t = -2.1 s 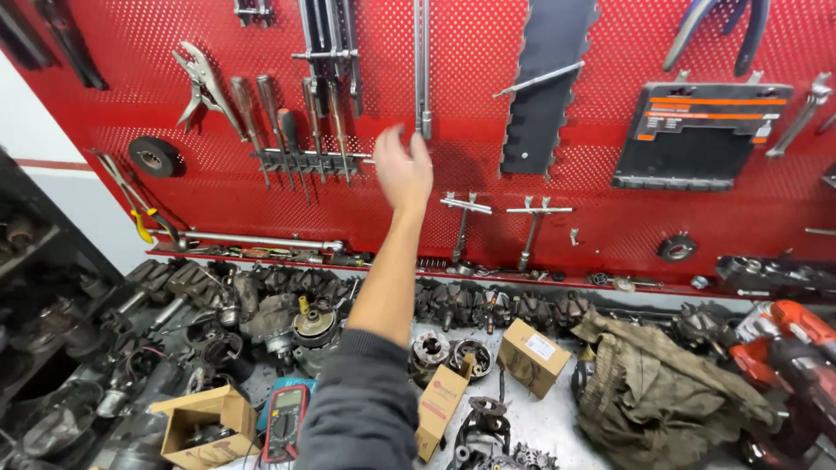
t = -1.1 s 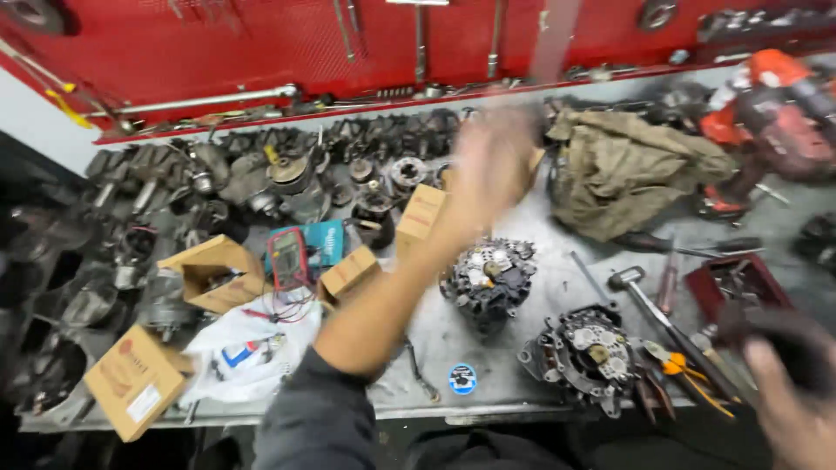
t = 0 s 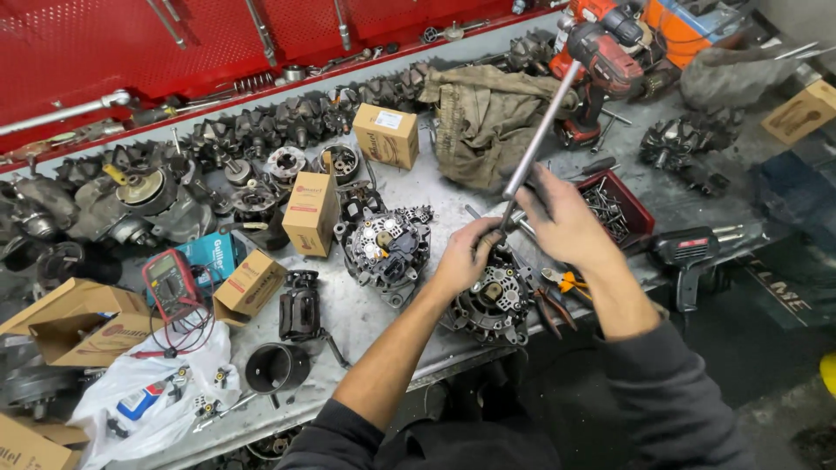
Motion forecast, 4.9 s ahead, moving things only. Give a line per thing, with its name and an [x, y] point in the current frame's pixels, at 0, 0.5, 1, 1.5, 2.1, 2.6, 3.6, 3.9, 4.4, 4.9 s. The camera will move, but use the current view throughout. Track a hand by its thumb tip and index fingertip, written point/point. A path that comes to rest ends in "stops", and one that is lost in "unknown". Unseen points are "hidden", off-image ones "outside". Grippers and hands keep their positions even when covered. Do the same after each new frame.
large T-handle socket wrench: [536, 146] [550, 182] [526, 148] [512, 157] [520, 162] [541, 174] [522, 171] [526, 175] [520, 173] [526, 169]
left hand: [497, 234]/[500, 222] [502, 248]/[497, 236] [495, 240]/[497, 229] [500, 246]/[498, 231] [506, 249]/[490, 238] stops
right hand: [520, 191]/[511, 168] [513, 202]/[519, 184] [494, 186]/[504, 173] [495, 189]/[506, 172] [488, 199]/[510, 175] [497, 199]/[527, 179] [495, 201]/[518, 189] [496, 206]/[515, 187] [503, 203]/[514, 183] [508, 201]/[517, 183]

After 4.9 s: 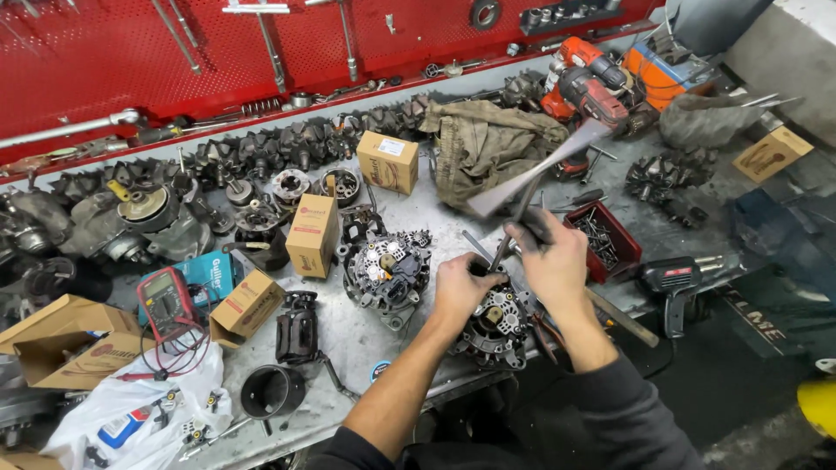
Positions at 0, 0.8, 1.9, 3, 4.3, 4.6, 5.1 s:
large T-handle socket wrench: [528, 198] [525, 184] [527, 202] [527, 201] [507, 181] [515, 206] [539, 209]
left hand: [503, 277]/[490, 260] [500, 279]/[494, 264] [496, 282]/[489, 262] [510, 266]/[496, 243] [494, 260]/[489, 245] [497, 268]/[491, 254] [510, 280]/[502, 264]
right hand: [511, 228]/[518, 212] [517, 226]/[535, 200] [504, 235]/[513, 215] [507, 237]/[515, 219] [500, 215]/[500, 196] [489, 224]/[499, 205] [514, 229]/[529, 203]

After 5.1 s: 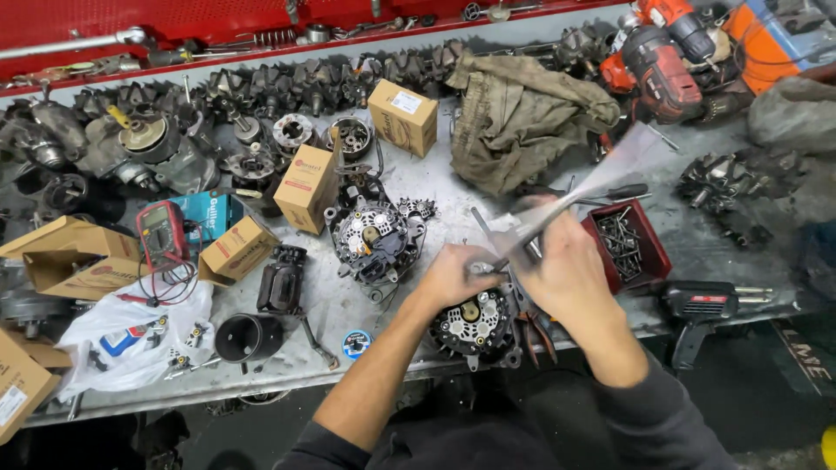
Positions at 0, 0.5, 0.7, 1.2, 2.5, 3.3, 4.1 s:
large T-handle socket wrench: [543, 217] [552, 227] [548, 229] [552, 235] [554, 219] [527, 219] [469, 235]
dark alternator with exposed rectifier: [472, 320] [472, 318] [474, 316] [472, 317] [480, 312] [489, 315] [471, 315]
left hand: [500, 281]/[497, 260] [506, 288]/[497, 266] [505, 288]/[497, 267] [503, 288]/[494, 265] [509, 280]/[489, 264] [491, 272]/[491, 259] [438, 304]/[438, 290]
right hand: [499, 243]/[523, 217] [510, 245]/[525, 217] [506, 249]/[522, 224] [506, 251]/[532, 236] [511, 247]/[524, 225] [499, 242]/[510, 226] [435, 274]/[435, 253]

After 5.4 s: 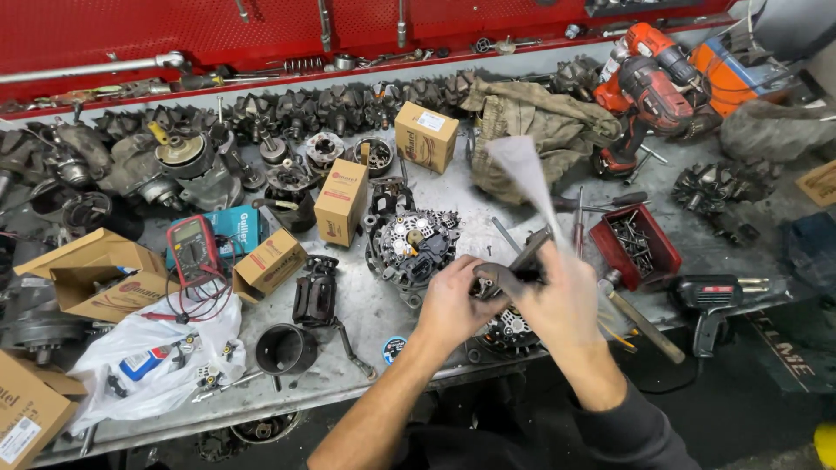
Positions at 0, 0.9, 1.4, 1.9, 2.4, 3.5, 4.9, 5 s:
large T-handle socket wrench: [536, 243] [544, 248] [534, 242] [540, 230] [536, 227] [544, 300] [545, 308] [548, 316]
left hand: [505, 299]/[494, 269] [503, 283]/[496, 262] [504, 281]/[493, 262] [501, 279]/[494, 262] [500, 279]/[495, 260] [523, 359]/[526, 343] [518, 359]/[524, 333] [525, 364]/[531, 333]
right hand: [493, 271]/[512, 245] [512, 263]/[520, 232] [498, 260]/[515, 241] [498, 258]/[519, 232] [493, 257]/[508, 240] [517, 329]/[524, 306] [521, 335]/[533, 317] [520, 337]/[539, 306]

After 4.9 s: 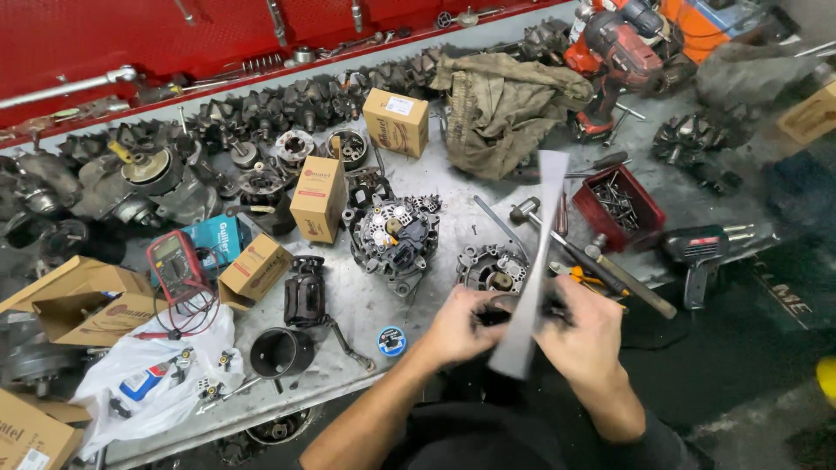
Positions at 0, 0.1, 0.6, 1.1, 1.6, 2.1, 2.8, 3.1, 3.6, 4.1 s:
large T-handle socket wrench: [533, 277] [535, 284] [590, 293] [579, 289] [568, 274] [586, 290] [562, 282] [574, 295] [569, 290] [552, 312]
left hand: [512, 330]/[516, 305] [520, 335]/[522, 304] [548, 326]/[534, 302] [545, 329]/[541, 303] [538, 322]/[521, 306] [533, 330]/[535, 307] [536, 329]/[534, 308] [529, 337]/[537, 316] [527, 339]/[535, 321] [519, 345]/[508, 328]
right hand: [510, 306]/[521, 286] [509, 307]/[524, 274] [547, 306]/[558, 279] [548, 310]/[564, 282] [539, 303]/[547, 280] [542, 311]/[553, 294] [546, 309]/[554, 287] [542, 308]/[562, 295] [537, 312]/[548, 294] [626, 335]/[537, 285]

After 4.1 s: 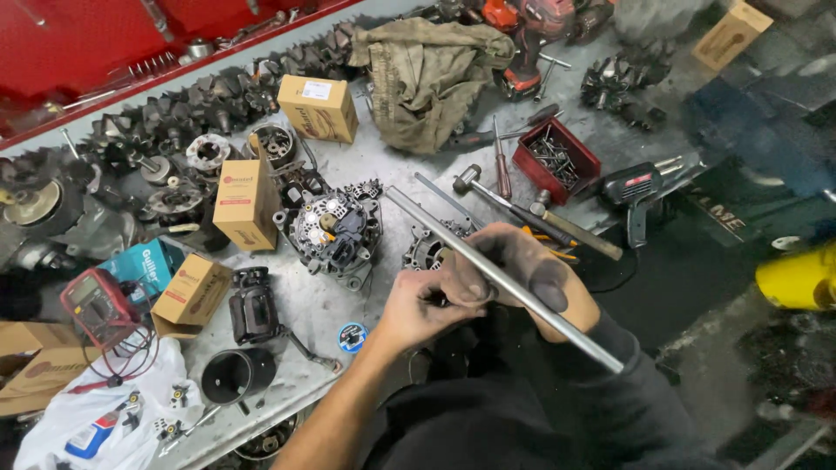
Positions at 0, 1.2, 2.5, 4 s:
large T-handle socket wrench: [494, 277] [561, 249] [576, 213] [558, 213]
dark alternator with exposed rectifier: [441, 257] [458, 268] [465, 255] [455, 270]
left hand: [475, 312]/[462, 298] [475, 310]/[476, 246] [501, 292]/[480, 243] [491, 291]/[466, 251]
right hand: [555, 293]/[467, 256] [619, 194]/[556, 265] [568, 197]/[520, 149] [502, 231]/[485, 200]

